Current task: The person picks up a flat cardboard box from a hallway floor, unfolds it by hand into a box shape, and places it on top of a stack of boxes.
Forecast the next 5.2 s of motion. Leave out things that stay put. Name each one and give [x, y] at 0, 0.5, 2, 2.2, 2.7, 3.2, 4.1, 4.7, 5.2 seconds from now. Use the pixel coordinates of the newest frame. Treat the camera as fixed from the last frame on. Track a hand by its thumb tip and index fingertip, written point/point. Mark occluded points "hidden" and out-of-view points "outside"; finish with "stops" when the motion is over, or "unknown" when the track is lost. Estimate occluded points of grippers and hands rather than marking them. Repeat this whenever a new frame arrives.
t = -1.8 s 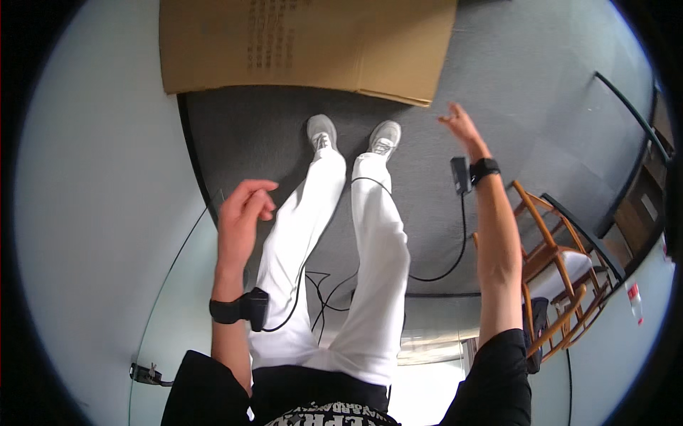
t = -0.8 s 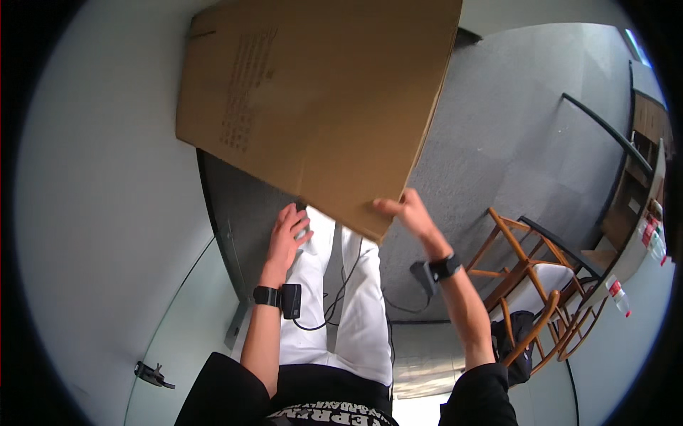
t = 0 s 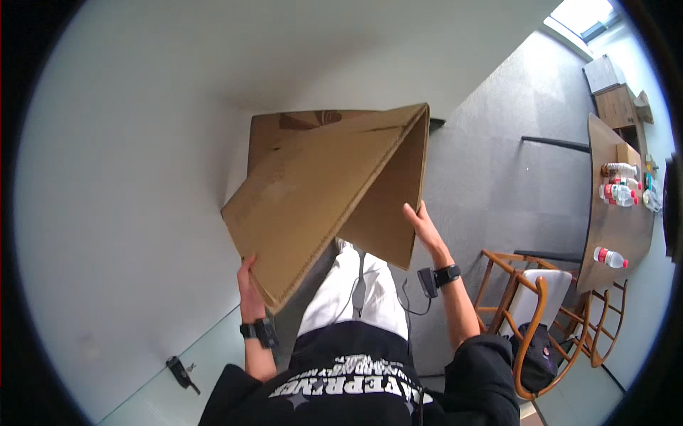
large brown cardboard box with purple sticker: [331, 192] [335, 224] outside outside outside outside outside outside outside
left hand: [253, 254]/[260, 243] [237, 239]/[253, 233] outside outside outside outside outside outside outside
right hand: [406, 205]/[410, 192] [410, 212]/[440, 188] outside outside outside outside outside outside outside

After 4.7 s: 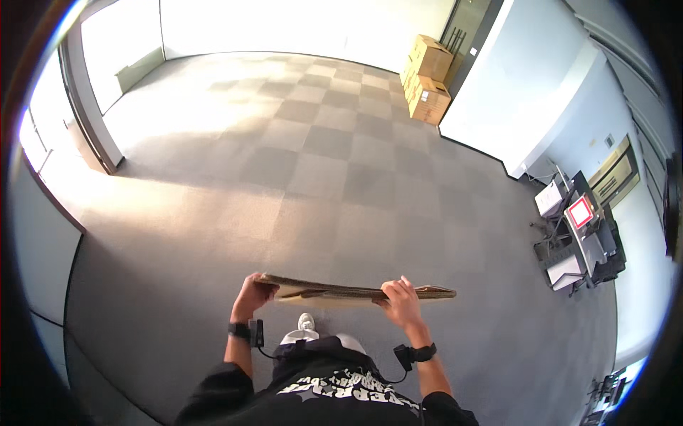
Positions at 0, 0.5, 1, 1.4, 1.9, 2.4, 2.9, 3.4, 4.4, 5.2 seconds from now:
large brown cardboard box with purple sticker: [347, 293] [352, 221] [349, 163] [371, 129] [386, 99] [390, 83] [391, 74] [384, 70] [399, 59] [386, 54]
left hand: [261, 273]/[270, 278] [284, 206]/[291, 211] [283, 163]/[286, 165] [324, 122]/[327, 126] [347, 97]/[346, 96] [357, 80]/[363, 82] [359, 72]/[365, 77] [354, 61]/[358, 64] [360, 43]/[360, 46] [326, 43]/[327, 46]
right hand: [375, 301]/[383, 291] [382, 228]/[391, 218] [371, 160]/[375, 152] [392, 133]/[397, 127] [402, 100]/[406, 95] [406, 83]/[409, 80] [402, 71]/[404, 68] [391, 73]/[392, 69] [422, 74]/[422, 73] [408, 62]/[408, 61]

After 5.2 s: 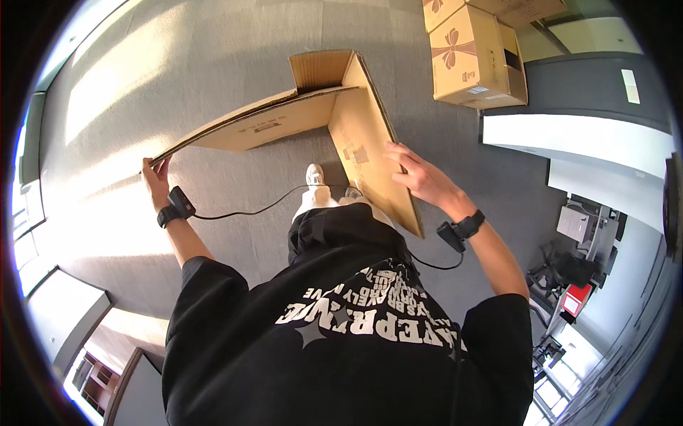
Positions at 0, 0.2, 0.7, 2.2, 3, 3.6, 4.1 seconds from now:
large brown cardboard box with purple sticker: [326, 112] [318, 109] [289, 107] [262, 135] [312, 128] [349, 141] [370, 133]
left hand: [147, 159]/[155, 160] [148, 152]/[157, 151] [203, 119]/[195, 126] [217, 157]/[203, 150] [218, 153]/[212, 136] [239, 134]/[237, 111] [254, 142]/[249, 123]
right hand: [405, 175]/[406, 179] [399, 169]/[389, 172] [362, 174]/[361, 153] [349, 172]/[346, 161] [427, 144]/[430, 145] [455, 191]/[455, 192] [455, 182]/[462, 177]

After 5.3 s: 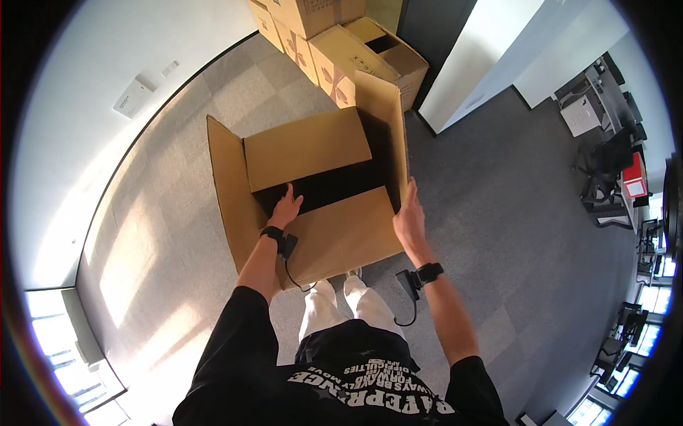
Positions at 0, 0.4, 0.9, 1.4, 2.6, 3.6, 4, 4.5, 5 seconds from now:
large brown cardboard box with purple sticker: [317, 186] [308, 190] [317, 189] [311, 198] [253, 176] [237, 210] [234, 211] [230, 181] [266, 46]
left hand: [299, 199]/[288, 184] [229, 243]/[204, 233] [304, 251]/[287, 225] [330, 283]/[331, 251] [230, 223]/[218, 194] [207, 291]/[199, 285] [212, 290]/[205, 283] [221, 297]/[215, 283] [264, 219]/[262, 211]
right hand: [401, 209]/[413, 180] [395, 208]/[408, 178] [341, 236]/[343, 208] [378, 240]/[399, 220] [357, 211]/[353, 209] [293, 152]/[299, 156] [287, 153]/[284, 163] [217, 138]/[229, 119] [166, 116]/[161, 70]

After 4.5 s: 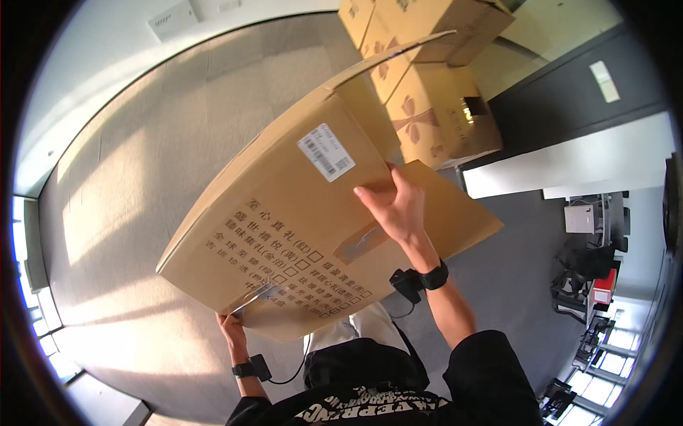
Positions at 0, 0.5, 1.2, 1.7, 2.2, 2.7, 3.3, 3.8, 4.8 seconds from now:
large brown cardboard box with purple sticker: [309, 213] [426, 94] [416, 46] [378, 44] [419, 35] [412, 39] [410, 30] [418, 31] [366, 31]
left hand: [234, 319]/[228, 301] [311, 251]/[312, 241] [378, 202]/[386, 197] [393, 194]/[399, 184] [245, 237]/[252, 221] [209, 177]/[223, 163] [233, 28]/outside outside outside
right hand: [361, 187]/[375, 161] [480, 250]/[547, 190] [490, 200]/[486, 130] [421, 152]/[420, 97] [464, 118]/[458, 78] [470, 151]/[470, 97] [499, 166]/[513, 127] [517, 198]/[521, 189] [500, 167]/[517, 208]

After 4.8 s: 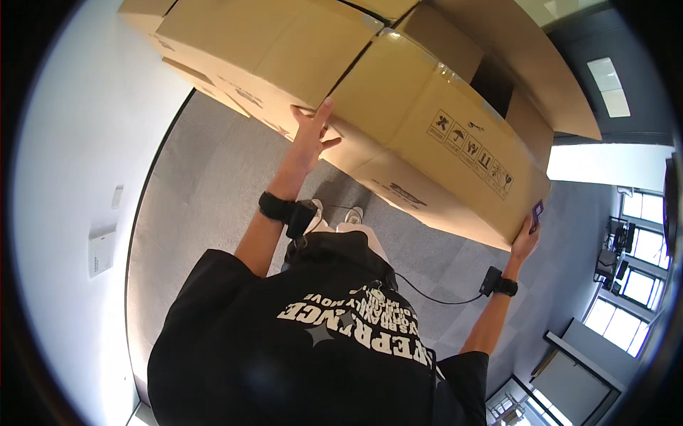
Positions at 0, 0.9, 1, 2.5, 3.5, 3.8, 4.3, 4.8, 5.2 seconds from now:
large brown cardboard box with purple sticker: [448, 144] [442, 112] [442, 111] [456, 116] [455, 124] stops
left hand: [329, 103]/[297, 107] [331, 90]/[307, 102] [334, 89]/[307, 102] [308, 64]/[255, 75] [286, 151]/[286, 133] [386, 207]/[389, 192] [484, 267]/[480, 267] [546, 282]/[541, 281] [550, 329]/[545, 331]
right hand: [530, 213]/[535, 216] [554, 209]/[574, 194] [566, 205]/[587, 188] [530, 189]/[537, 171] [513, 248]/[531, 229] [474, 319]/[487, 309] [441, 369]/[443, 363] [476, 374]/[482, 369] [487, 388]/[489, 387]

